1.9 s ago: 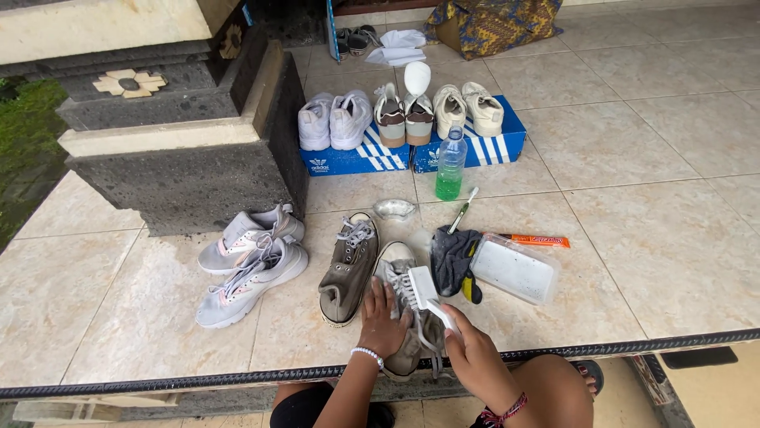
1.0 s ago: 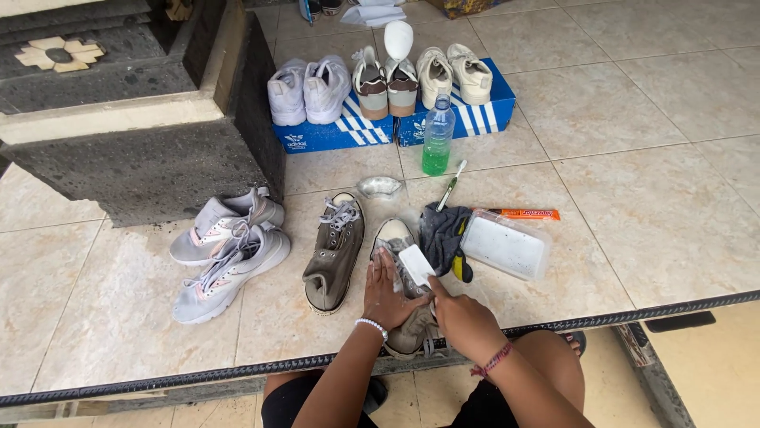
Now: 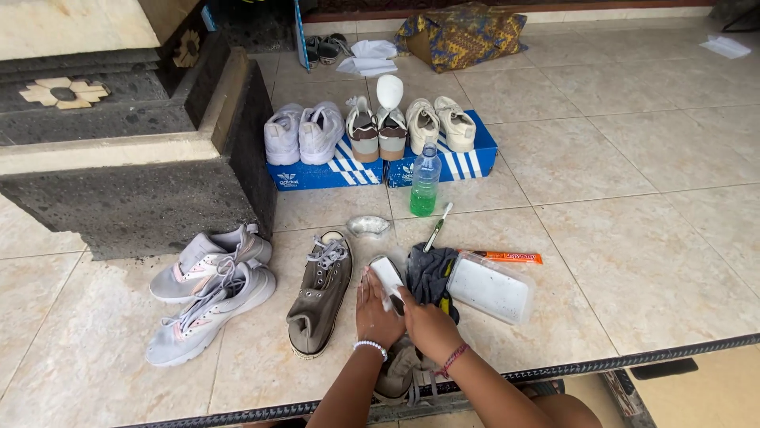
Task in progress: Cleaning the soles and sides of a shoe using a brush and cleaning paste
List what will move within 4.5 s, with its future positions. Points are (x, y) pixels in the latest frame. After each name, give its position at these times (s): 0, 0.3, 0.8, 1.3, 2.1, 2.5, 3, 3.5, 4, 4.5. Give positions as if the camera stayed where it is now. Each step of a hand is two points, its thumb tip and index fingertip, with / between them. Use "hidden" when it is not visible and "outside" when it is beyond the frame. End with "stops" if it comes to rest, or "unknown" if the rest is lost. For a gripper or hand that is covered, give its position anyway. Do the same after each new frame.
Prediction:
white scrub brush: (394, 289) (404, 300) (419, 304) (414, 298) (475, 257) (497, 291) (498, 285) (484, 266) (415, 290) (419, 302)
soapy olive high-top sneaker: (394, 331) (395, 330) (398, 328) (396, 326) (395, 322) (392, 318) stops
left hand: (404, 301)/(368, 270) (415, 308)/(368, 270) (423, 309)/(371, 267) (418, 310)/(375, 270) (405, 307)/(387, 287) (412, 364)/(411, 334) (387, 339)/(383, 363) (382, 330)/(379, 320) (408, 329)/(399, 333) (411, 324)/(377, 292)
right hand: (407, 312)/(400, 287) (417, 319)/(410, 297) (437, 321)/(425, 300) (431, 313)/(416, 293) (486, 286)/(489, 276) (516, 311)/(520, 303) (513, 304)/(519, 299) (500, 291)/(496, 272) (434, 311)/(421, 290) (438, 323)/(426, 298)

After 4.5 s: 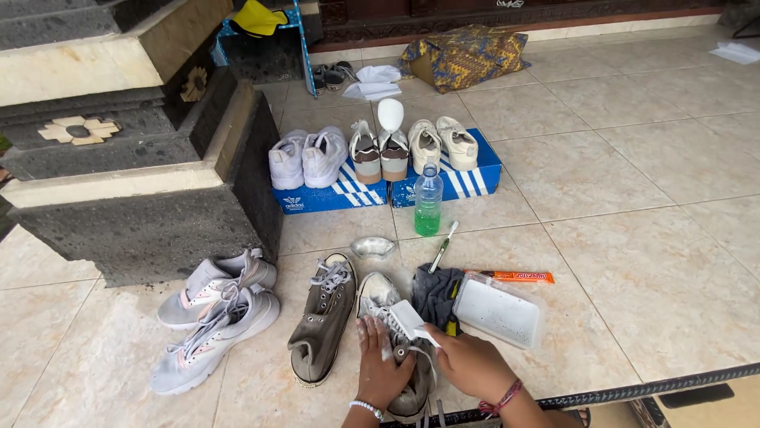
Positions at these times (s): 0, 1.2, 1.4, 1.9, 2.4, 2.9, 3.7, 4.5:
white scrub brush: (419, 331) (506, 283) (512, 285) (499, 285) (501, 286) (498, 283) (494, 286) (499, 308)
soapy olive high-top sneaker: (394, 345) (401, 358) (403, 357) (403, 359) (405, 360) (400, 357) stops
left hand: (414, 353)/(377, 319) (397, 382)/(409, 375) (414, 375)/(414, 374) (421, 370)/(417, 348) (410, 375)/(396, 383) (394, 384)/(399, 375) (386, 372)/(395, 370) (398, 375)/(399, 355)
right hand: (439, 353)/(426, 326) (520, 314)/(512, 285) (525, 317)/(518, 287) (512, 319)/(504, 288) (515, 318)/(506, 287) (511, 315)/(505, 285) (507, 317)/(499, 286) (514, 333)/(501, 307)

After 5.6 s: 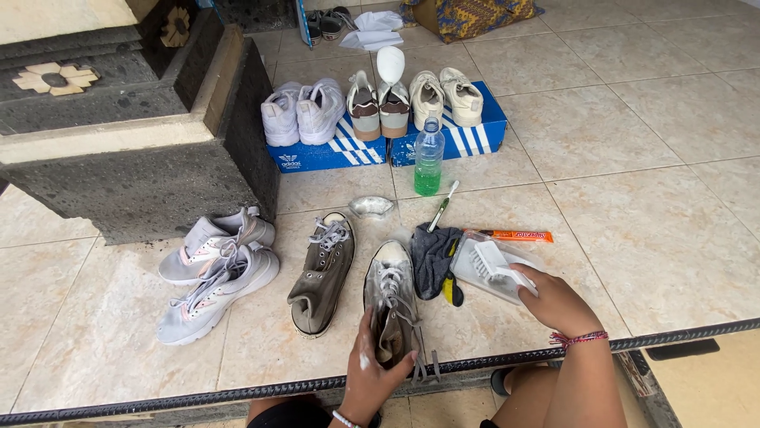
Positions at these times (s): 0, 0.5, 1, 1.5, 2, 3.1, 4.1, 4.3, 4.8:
white scrub brush: (503, 269) (416, 297) (431, 297) (416, 295) (419, 295) (415, 310) (414, 285) (399, 277) (399, 276)
left hand: (415, 353)/(370, 306) (416, 342)/(411, 316) (415, 341)/(404, 306) (416, 340)/(397, 300) (416, 340)/(403, 303) (419, 338)/(409, 319) (418, 339)/(408, 308) (417, 338)/(407, 306) (413, 326)/(406, 296)
right hand: (520, 288)/(508, 267) (440, 315)/(422, 294) (458, 321)/(448, 290) (439, 322)/(420, 291) (444, 320)/(427, 292) (442, 331)/(423, 306) (432, 311)/(423, 286) (413, 307)/(406, 279) (414, 304)/(408, 275)

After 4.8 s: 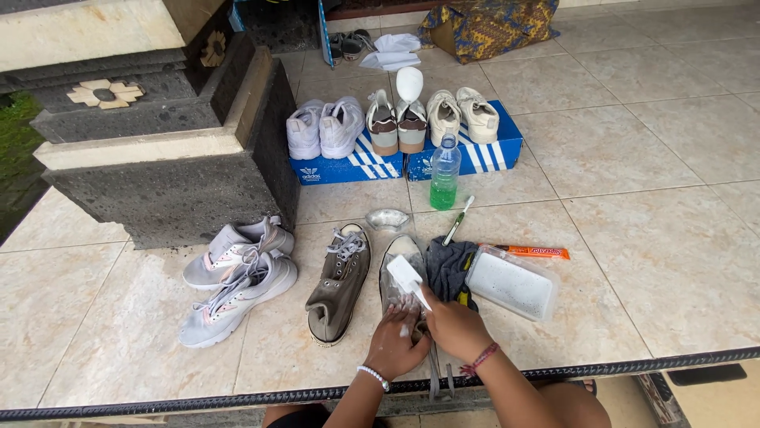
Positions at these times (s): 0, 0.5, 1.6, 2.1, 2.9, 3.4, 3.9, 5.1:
white scrub brush: (413, 285) (419, 293) (430, 281) (421, 271) (426, 298) (423, 292) (420, 287) (425, 304)
left hand: (427, 335)/(419, 306) (425, 334)/(418, 302) (433, 343)/(419, 305) (431, 334)/(424, 317) (430, 332)/(427, 318) (431, 328)/(427, 314) (431, 330)/(426, 322) (432, 330)/(424, 325)
right hand: (428, 314)/(422, 285) (439, 318)/(426, 291) (446, 302)/(438, 279) (435, 294)/(428, 271) (449, 318)/(435, 295) (443, 317)/(431, 291) (438, 309)/(427, 286) (448, 328)/(432, 301)

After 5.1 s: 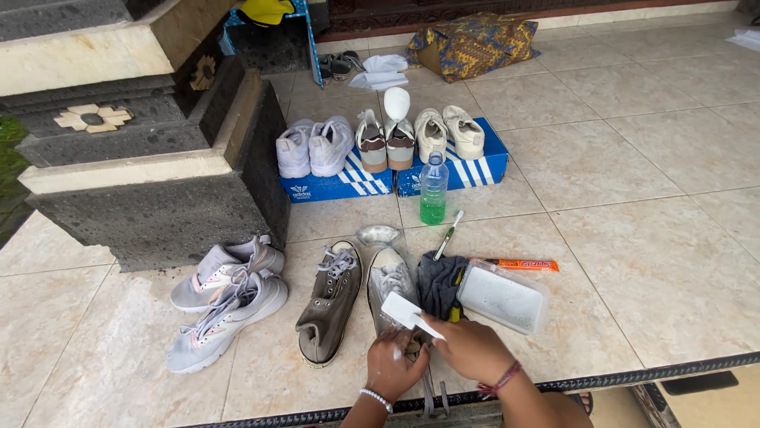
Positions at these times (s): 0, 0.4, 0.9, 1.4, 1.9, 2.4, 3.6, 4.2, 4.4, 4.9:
white scrub brush: (416, 320) (409, 289) (445, 252) (441, 254) (513, 297) (511, 287) (412, 283) (409, 300) (404, 296) (406, 281)
soapy olive high-top sneaker: (395, 316) (393, 313) (382, 321) (373, 323) (382, 326) (393, 317) (396, 319) stops
left hand: (424, 346)/(415, 341) (426, 347)/(412, 323) (358, 345)/(368, 331) (413, 370)/(364, 335) (387, 358)/(358, 328) (398, 345)/(374, 313) (385, 276)/(371, 260) (387, 269)/(368, 262) (387, 269)/(370, 261) (380, 282)/(368, 267)
right hand: (439, 343)/(422, 317) (424, 311)/(419, 287) (456, 284)/(455, 265) (454, 289)/(456, 269) (533, 325)/(518, 304) (528, 314)/(522, 290) (433, 315)/(423, 286) (418, 340)/(409, 292) (426, 336)/(405, 295) (420, 301)/(424, 303)

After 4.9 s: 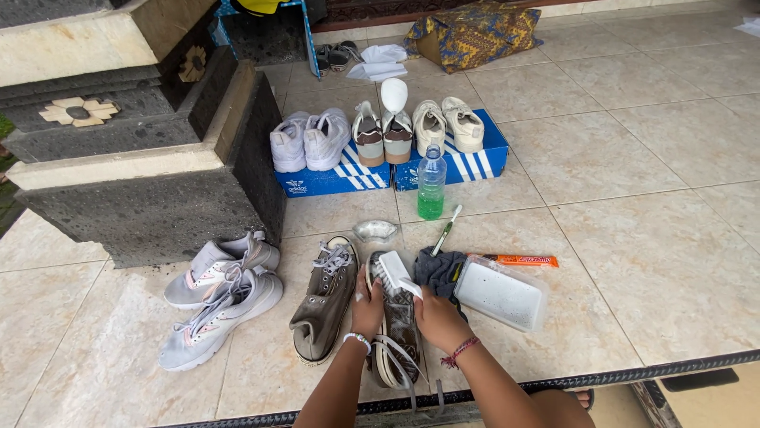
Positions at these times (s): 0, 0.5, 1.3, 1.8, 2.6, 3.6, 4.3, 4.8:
white scrub brush: (403, 281) (412, 296) (410, 315) (406, 307) (402, 278) (396, 279) (403, 325) (406, 326)
right hand: (416, 300)/(420, 303) (424, 313)/(432, 325) (422, 335)/(432, 352) (415, 328)/(424, 344) (411, 297)/(418, 298) (406, 298)/(402, 276) (415, 356)/(411, 326) (418, 356)/(414, 326)

